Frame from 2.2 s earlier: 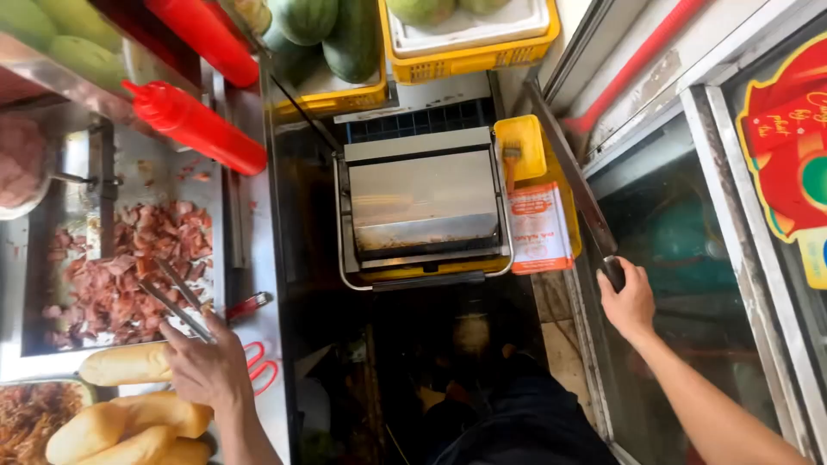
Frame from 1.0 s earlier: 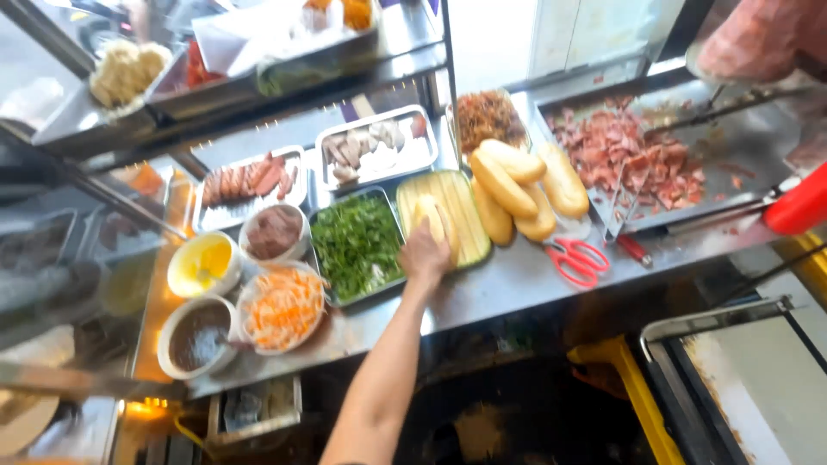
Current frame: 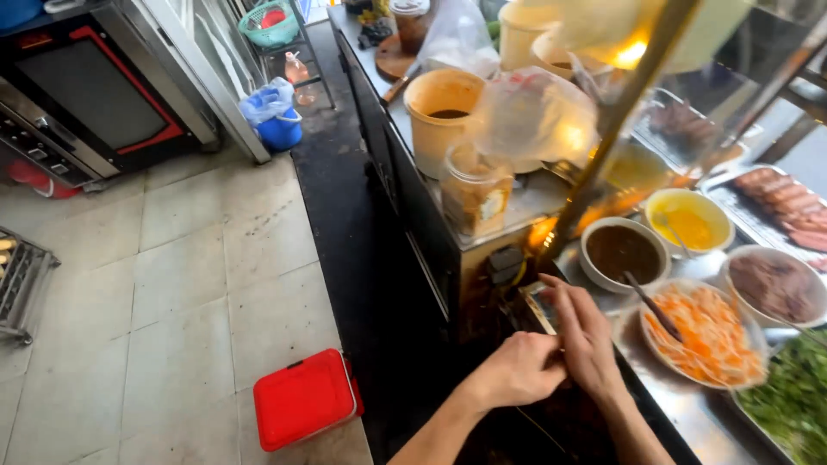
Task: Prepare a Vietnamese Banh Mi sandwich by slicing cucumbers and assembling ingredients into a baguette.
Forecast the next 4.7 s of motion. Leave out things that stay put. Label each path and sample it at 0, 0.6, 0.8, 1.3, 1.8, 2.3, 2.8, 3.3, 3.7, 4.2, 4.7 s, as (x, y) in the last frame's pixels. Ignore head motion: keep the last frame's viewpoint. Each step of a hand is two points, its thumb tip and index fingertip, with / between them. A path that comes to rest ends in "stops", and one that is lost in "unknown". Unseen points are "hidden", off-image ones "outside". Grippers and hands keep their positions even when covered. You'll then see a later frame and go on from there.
lidded plastic cup of iced drink: (412, 22) (412, 22) (412, 22) (424, 19) (413, 45) (373, 42) (373, 56) stops
wooden-handled kitchen knife: hidden (406, 70) (406, 70) (406, 70) (406, 70) (406, 70) (399, 66) (421, 95) (418, 94) (408, 102) (398, 95)
cucumber: hidden hidden hidden outside outside outside outside (488, 65) (470, 30) (389, 51) (389, 50)
left hand: (573, 372)/(570, 358) (225, 150)/(239, 147) (231, 81)/(241, 82) outside (391, 4)/outside outside outside (507, 41)/(511, 39) (470, 24)/(475, 18) (385, 55)/(389, 55) (384, 53)/(390, 54)
right hand: (563, 298)/(549, 279) (309, 25)/(332, 3) outside outside outside outside (382, 42)/(398, 41) (397, 100)/(423, 84) (393, 93)/(417, 86) (375, 84)/(391, 96) (368, 76)/(381, 88)

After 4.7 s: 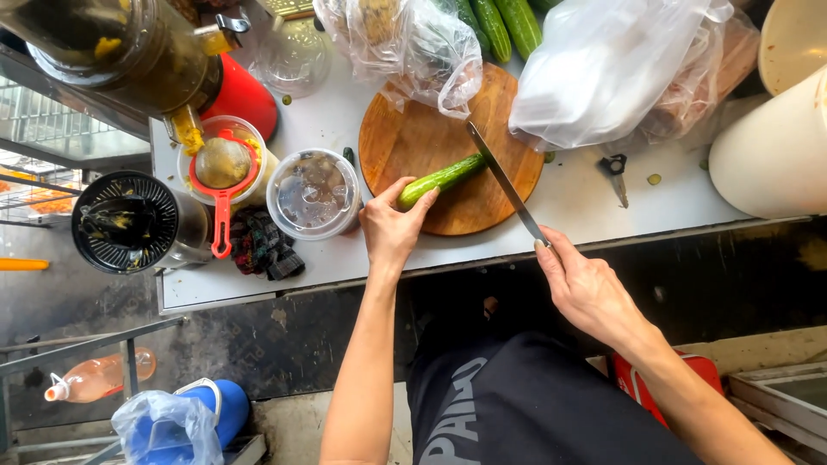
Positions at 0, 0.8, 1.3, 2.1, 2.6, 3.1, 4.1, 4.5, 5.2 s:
wooden-handled kitchen knife: (510, 191) (544, 208) (508, 187) (506, 170) (509, 180) (503, 154) (493, 184) (493, 183) (488, 178)
cucumber: (442, 181) (460, 171) (452, 182) (471, 154) (487, 151) (483, 156) (475, 153) (478, 152) (471, 189)
left hand: (433, 191)/(414, 179) (452, 174)/(438, 161) (442, 183)/(435, 177) (493, 157)/(466, 140) (480, 154)/(471, 138) (475, 159)/(469, 146) (469, 158)/(459, 145) (470, 160)/(462, 147) (472, 188)/(451, 171)
right hand: (539, 249)/(542, 225) (568, 273)/(571, 248) (536, 257)/(541, 229) (538, 236)/(540, 210) (538, 239)/(538, 211) (536, 226)/(535, 189) (526, 239)/(523, 209) (529, 237)/(525, 209) (518, 239)/(515, 209)

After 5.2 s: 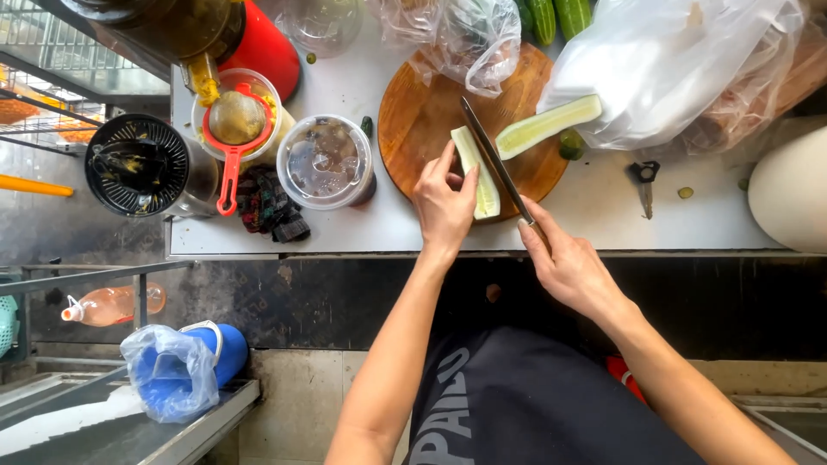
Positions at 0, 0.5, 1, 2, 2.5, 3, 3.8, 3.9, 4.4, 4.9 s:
wooden-handled kitchen knife: (496, 163) (483, 170) (486, 157) (478, 160) (493, 162) (472, 162) (469, 158) (475, 164) (483, 157) (466, 161)
cucumber: (477, 174) (472, 174) (473, 169) (472, 165) (472, 168) (468, 168) (468, 166) (470, 166) (466, 166) (464, 160)
left hand: (478, 172)/(458, 151) (471, 172)/(464, 143) (471, 174)/(462, 145) (471, 171)/(462, 143) (468, 170)/(458, 146) (464, 169)/(455, 141) stops
right hand: (521, 235)/(521, 200) (517, 237)/(517, 208) (517, 224)/(519, 194) (519, 228)/(518, 196) (522, 223)/(522, 194) (512, 225)/(511, 197) (509, 222)/(507, 195) (515, 228)/(514, 199) (513, 221)/(514, 193) (506, 228)/(506, 196)

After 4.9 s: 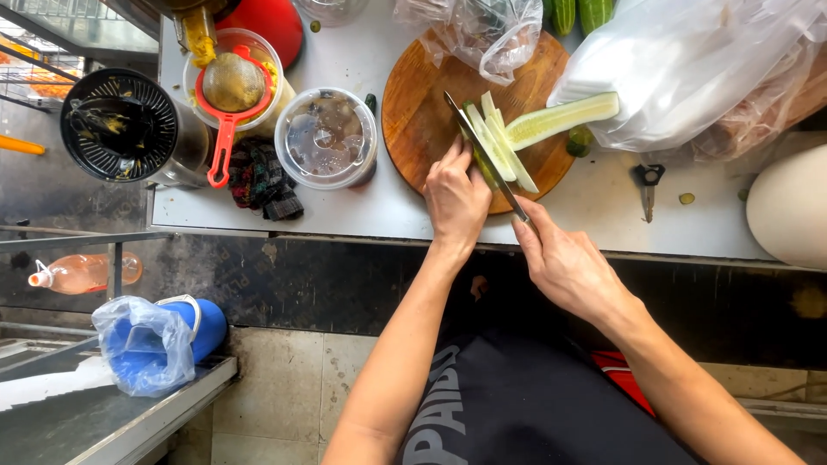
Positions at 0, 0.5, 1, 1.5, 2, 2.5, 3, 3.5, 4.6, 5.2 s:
wooden-handled kitchen knife: (486, 156) (502, 151) (482, 156) (491, 155) (489, 173) (494, 156) (485, 168) (479, 158) (466, 130) (504, 147)
cucumber: (481, 155) (478, 155) (479, 157) (483, 158) (485, 153) (487, 150) (488, 148) (486, 146) (528, 115) (528, 115)
cucumber half: (562, 120) (562, 120) (562, 120) (562, 120) (562, 120) (562, 120) (562, 120) (562, 120) (578, 108) (475, 171)
left hand: (477, 163)/(471, 134) (474, 165)/(466, 140) (475, 165)/(470, 137) (474, 170)/(471, 146) (474, 164)/(469, 137) (468, 163)/(464, 150) (466, 165)/(465, 154) (465, 161)/(465, 152) (553, 129)/(547, 92) (459, 182)/(488, 162)
right hand: (521, 229)/(522, 196) (524, 220)/(526, 191) (511, 226)/(516, 196) (514, 224)/(518, 194) (513, 239)/(517, 209) (515, 222)/(519, 195) (510, 234)/(513, 205) (508, 226)/(510, 196) (513, 224)/(514, 203) (525, 211)/(525, 189)

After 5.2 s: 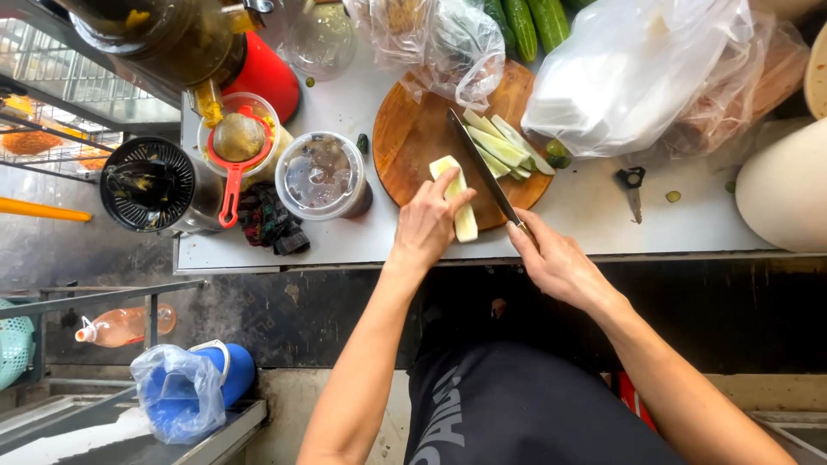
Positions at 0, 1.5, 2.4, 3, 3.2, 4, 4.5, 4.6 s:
wooden-handled kitchen knife: (485, 172) (481, 164) (474, 163) (480, 178) (468, 161) (459, 158) (467, 173) (467, 174)
cucumber half: (455, 198) (462, 175) (460, 172) (456, 174) (453, 175) (448, 172) stops
left hand: (449, 207)/(473, 187) (467, 183)/(464, 154) (461, 185)/(459, 154) (460, 184)/(458, 152) (460, 185)/(458, 154) (456, 185)/(454, 154) stops
right hand: (509, 230)/(511, 209) (508, 225)/(512, 199) (505, 228)/(509, 201) (508, 239)/(511, 214) (497, 217)/(497, 195) (492, 219)/(492, 194) (496, 233)/(499, 206) (495, 233)/(496, 207)

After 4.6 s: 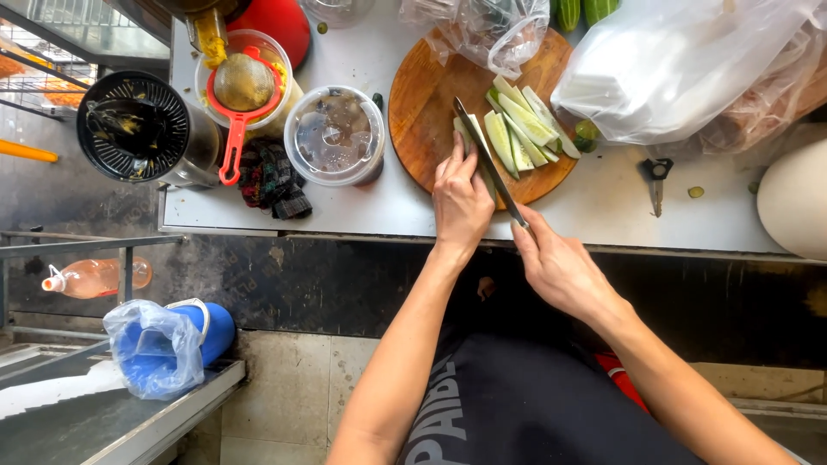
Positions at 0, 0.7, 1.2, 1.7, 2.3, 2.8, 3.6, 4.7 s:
wooden-handled kitchen knife: (491, 164) (487, 164) (484, 153) (484, 162) (492, 149) (482, 151) (474, 155) (494, 205)
cucumber half: (477, 159) (474, 154) (470, 152) (475, 155) (470, 145) (473, 145) (466, 136) (454, 166)
left hand: (474, 173)/(472, 140) (471, 174)/(466, 138) (468, 166)/(463, 139) (478, 161)/(468, 138) (467, 167)/(465, 151) (465, 164)/(466, 143) (459, 159)/(457, 142) (467, 150)/(442, 119)
right hand: (517, 229)/(518, 202) (514, 230)/(517, 200) (513, 223)/(518, 196) (513, 229)/(514, 200) (515, 215)/(518, 190) (511, 220)/(516, 191) (503, 220)/(507, 194) (519, 279)/(520, 238)

